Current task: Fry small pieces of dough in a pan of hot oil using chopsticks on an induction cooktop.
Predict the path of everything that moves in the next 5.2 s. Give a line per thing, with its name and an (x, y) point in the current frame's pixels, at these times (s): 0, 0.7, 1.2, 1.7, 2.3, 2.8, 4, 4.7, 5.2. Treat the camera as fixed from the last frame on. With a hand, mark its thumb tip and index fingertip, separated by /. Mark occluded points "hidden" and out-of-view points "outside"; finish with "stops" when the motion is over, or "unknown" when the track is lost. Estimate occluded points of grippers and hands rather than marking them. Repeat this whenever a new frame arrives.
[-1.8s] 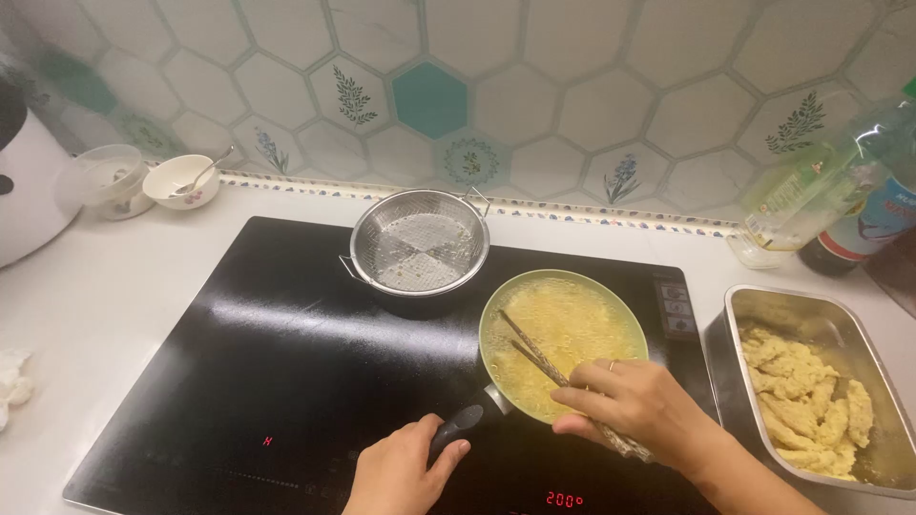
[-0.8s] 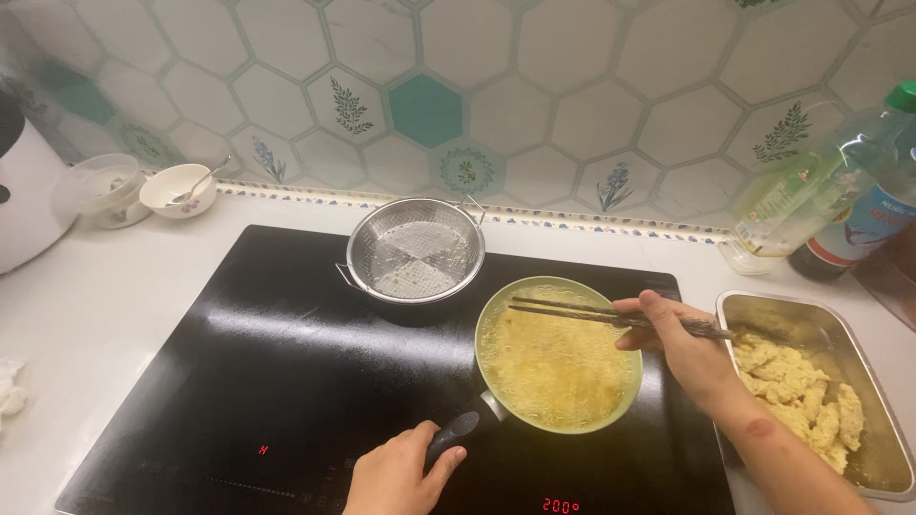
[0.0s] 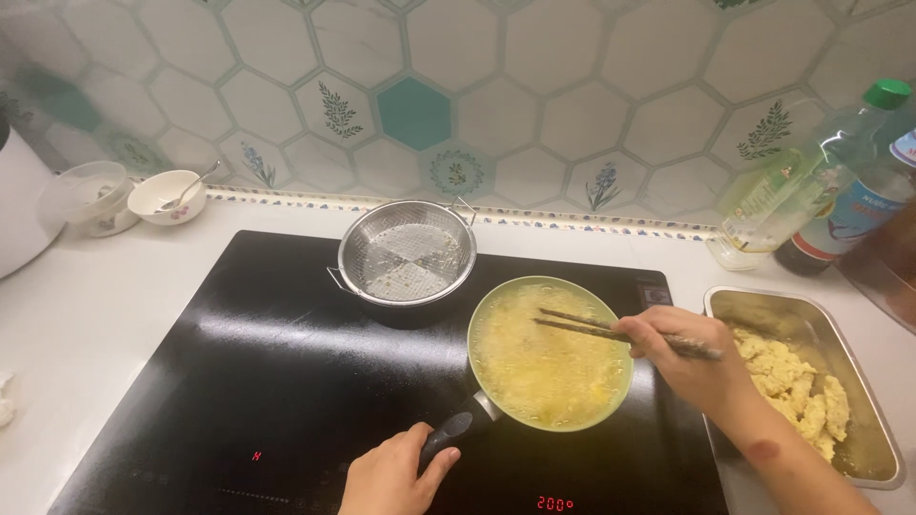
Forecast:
pair of dark wooden chopsticks: (627, 333) (620, 349) (626, 351) (653, 326) (654, 337) (635, 366) (671, 329) (652, 301) (659, 299)
right hand: (630, 326)/(620, 326) (618, 363)/(611, 346) (616, 357)/(612, 344) (706, 291)/(665, 314) (674, 317)/(652, 326) (620, 375)/(616, 360) (679, 322)/(669, 315) (665, 286)/(650, 293) (689, 268)/(664, 287)

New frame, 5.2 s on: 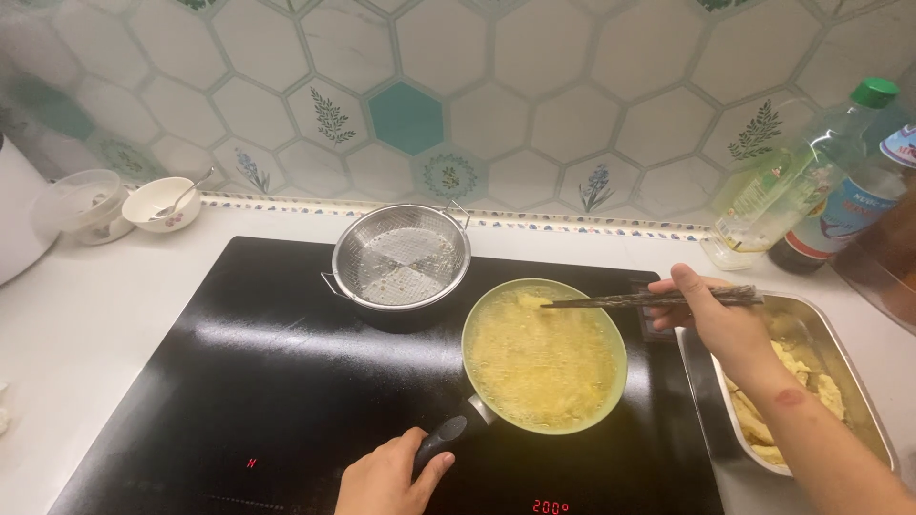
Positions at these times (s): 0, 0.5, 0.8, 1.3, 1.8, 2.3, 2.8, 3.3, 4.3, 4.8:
pair of dark wooden chopsticks: (651, 300) (627, 317) (670, 327) (677, 340) (671, 356) (679, 363) (691, 364) (707, 438) (658, 424) (601, 407)
right hand: (680, 270)/(656, 289) (631, 318)/(619, 313) (675, 302)/(669, 309) (684, 330)/(677, 321) (678, 346)/(671, 341) (681, 332)/(671, 352) (725, 351)/(702, 358) (707, 422)/(709, 431) (643, 440)/(641, 426) (605, 417)/(591, 396)

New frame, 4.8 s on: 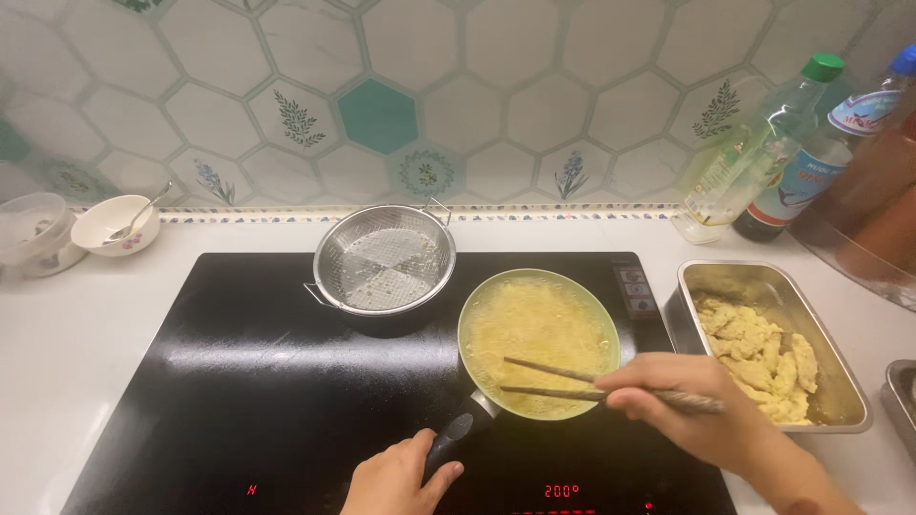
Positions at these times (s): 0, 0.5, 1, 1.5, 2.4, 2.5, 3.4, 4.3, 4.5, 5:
pair of dark wooden chopsticks: (613, 389) (636, 376) (586, 369) (628, 338) (561, 391) (558, 389) (606, 345) (581, 377) (575, 373) (618, 360)
right hand: (618, 398)/(601, 379) (644, 359)/(626, 355) (579, 390)/(576, 369) (677, 306)/(642, 327) (548, 402)/(547, 392) (543, 404)/(543, 392) (642, 319)/(613, 334) (592, 374)/(582, 368) (586, 373)/(575, 365) (639, 335)/(617, 345)

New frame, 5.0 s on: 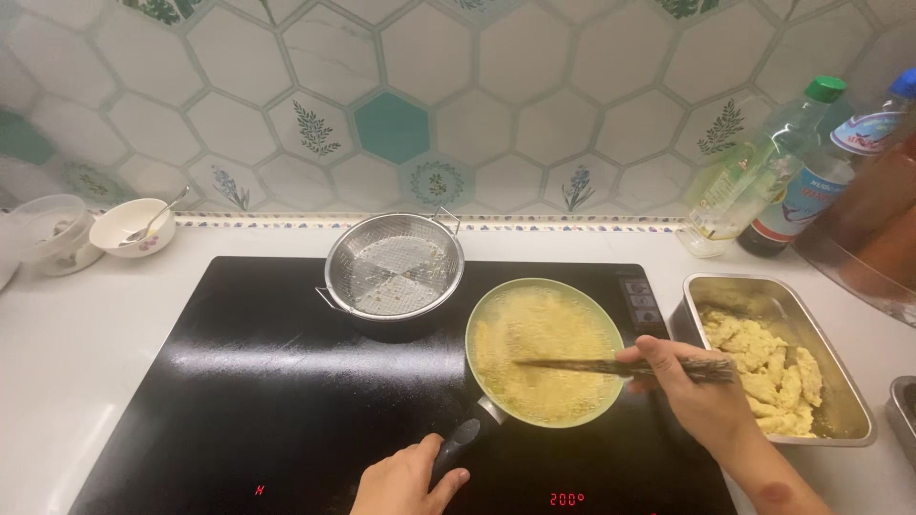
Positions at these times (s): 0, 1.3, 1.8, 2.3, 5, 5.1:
pair of dark wooden chopsticks: (627, 368) (590, 337) (606, 365) (644, 348) (911, 366) (837, 358)
small yellow dough piece: hidden hidden hidden hidden (774, 309) (703, 333)
right hand: (648, 343)/(626, 352) (606, 337)/(594, 327) (624, 359)/(608, 353) (672, 332)/(650, 330) outside outside

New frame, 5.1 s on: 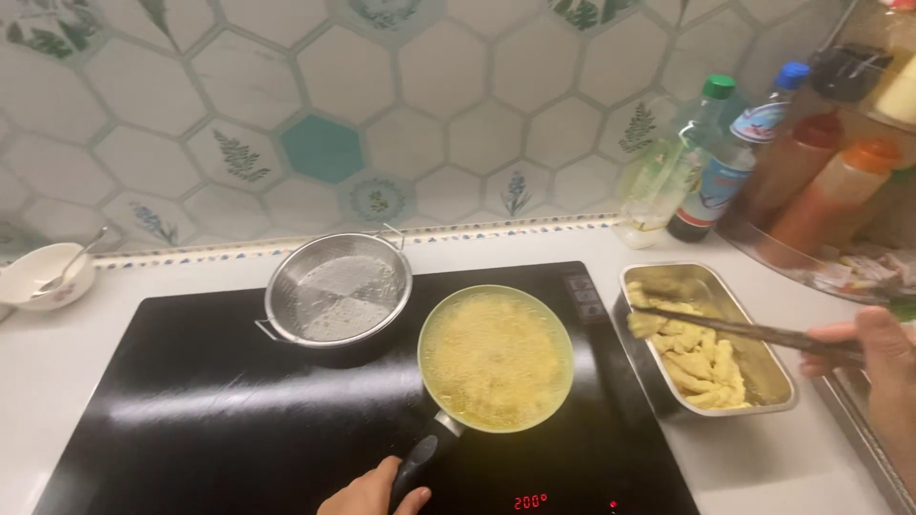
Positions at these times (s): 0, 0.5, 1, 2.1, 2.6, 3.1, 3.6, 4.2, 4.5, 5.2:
pair of dark wooden chopsticks: (751, 332) (577, 397) (555, 392) (789, 337) (796, 391) (749, 339) (598, 391) (601, 376) (588, 380) (597, 350)
small yellow dough piece: (640, 322) (466, 400) (444, 391) hidden hidden hidden hidden hidden hidden hidden
small yellow dough piece: hidden hidden hidden hidden (700, 389) (621, 329) (489, 416) hidden hidden hidden
right hand: (876, 322)/(821, 342) (592, 385)/(577, 388) (571, 387)/(559, 388) (817, 336)/(800, 324) (801, 391)/(783, 386) (876, 335)/(840, 347) (603, 389)/(598, 389) (604, 365)/(598, 368) (585, 393)/(574, 375) (615, 318)/(597, 340)

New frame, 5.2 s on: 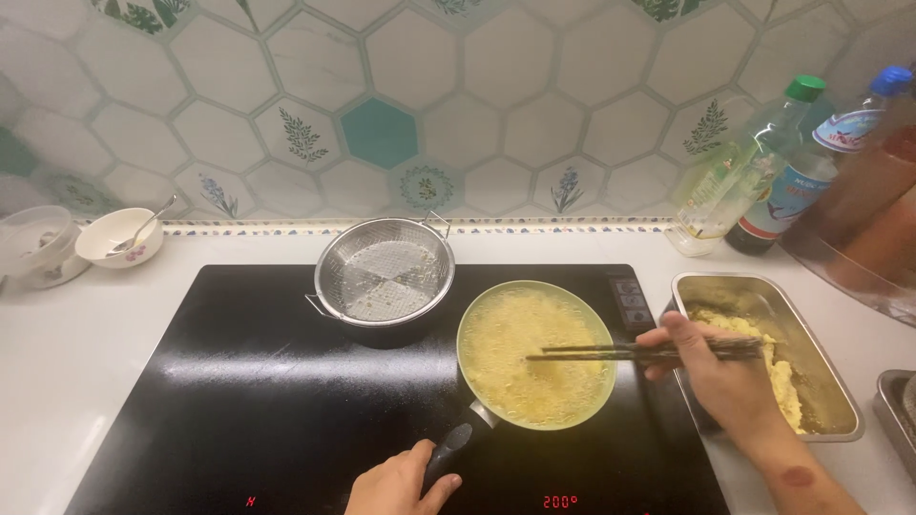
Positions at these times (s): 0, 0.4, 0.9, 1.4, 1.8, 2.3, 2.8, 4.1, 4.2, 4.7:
pair of dark wooden chopsticks: (644, 352) (646, 363) (672, 380) (620, 384) (620, 383) (628, 352) (616, 338) (615, 297) (625, 293) (636, 296)
right hand: (666, 321)/(644, 342) (700, 334)/(657, 355) (699, 354)/(671, 367) (637, 388)/(625, 375) (631, 383)/(622, 371) (641, 359)/(627, 347) (625, 335)/(614, 330) (634, 285)/(619, 288) (647, 271)/(628, 282) (652, 279)/(641, 285)

